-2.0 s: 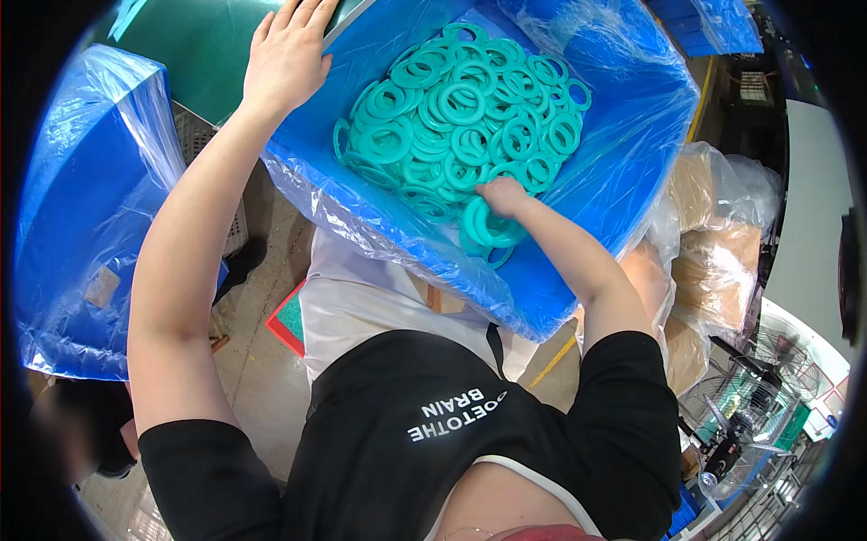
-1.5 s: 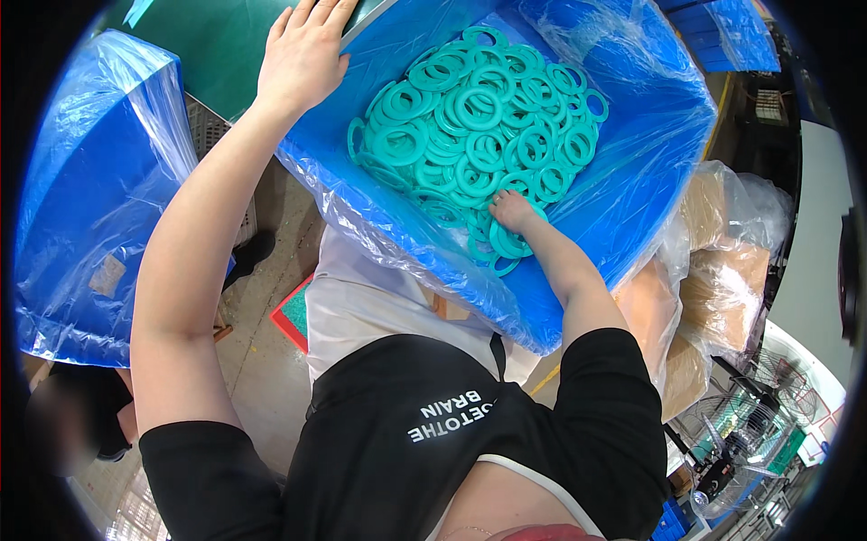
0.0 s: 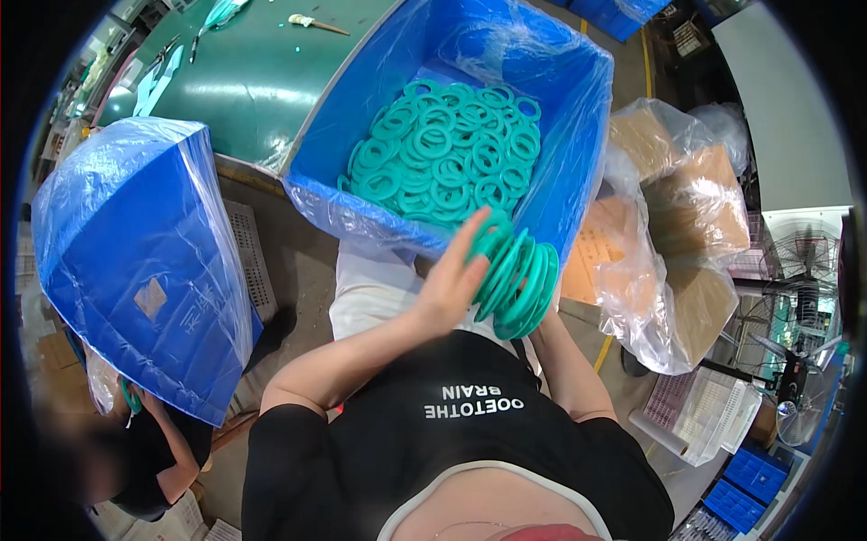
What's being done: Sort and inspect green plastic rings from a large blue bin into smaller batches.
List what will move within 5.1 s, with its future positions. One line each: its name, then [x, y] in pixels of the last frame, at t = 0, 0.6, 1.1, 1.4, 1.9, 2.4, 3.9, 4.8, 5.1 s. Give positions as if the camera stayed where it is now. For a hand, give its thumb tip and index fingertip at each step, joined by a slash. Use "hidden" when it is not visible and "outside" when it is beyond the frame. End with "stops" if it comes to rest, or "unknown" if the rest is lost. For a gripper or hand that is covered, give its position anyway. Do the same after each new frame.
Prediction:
bunch of green plastic rings: [515, 277] [534, 325] [547, 317] [545, 346] [523, 343] [573, 326] [546, 343] [505, 345] [499, 343]
single green plastic ring: hidden hidden hidden hidden [483, 316] [481, 321] [495, 295] [494, 297] [493, 313]
left hand: [486, 259]/[485, 216] [493, 299]/[510, 265] [492, 315]/[492, 321] [490, 331]/[488, 341] [484, 325]/[491, 333] [464, 302]/[470, 306] [505, 316]/[515, 299] [486, 333]/[482, 315] [487, 332]/[477, 315]
right hand: [514, 250]/[499, 236] [526, 312]/[489, 287] [541, 299]/[521, 269] [542, 322]/[540, 292] [502, 318]/[499, 287] [564, 313]/[553, 276] [521, 324]/[524, 283] [504, 313]/[498, 299] [506, 315]/[500, 298]

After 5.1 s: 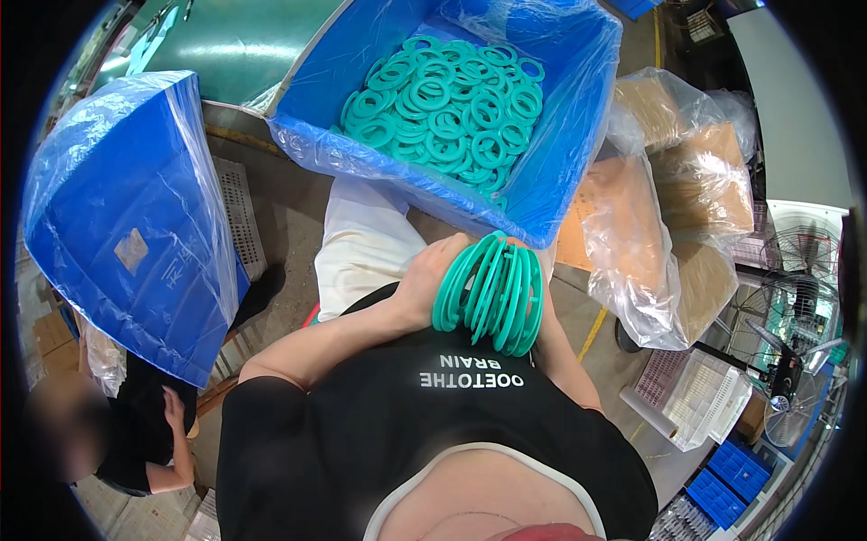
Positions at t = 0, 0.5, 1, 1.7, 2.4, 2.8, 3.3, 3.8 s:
bunch of green plastic rings: [492, 293] [547, 286] [545, 287] [549, 270] [552, 268] [554, 279] [550, 297] [537, 299]
single green plastic ring: [485, 259] [481, 288] [480, 288] [469, 280] [472, 278] [467, 289] [466, 308] [502, 219]
left hand: [479, 281]/[469, 262] [499, 271]/[497, 258] [491, 267]/[501, 254] [499, 250]/[497, 246] [500, 248]/[498, 243] [496, 262]/[490, 255] [495, 285]/[486, 274] [495, 263]/[493, 253]
right hand: [500, 264]/[494, 246] [511, 271]/[504, 256] [507, 273]/[498, 260] [529, 261]/[502, 251] [505, 253]/[495, 238] [522, 271]/[498, 257] [510, 291]/[492, 280] [507, 265]/[515, 238]

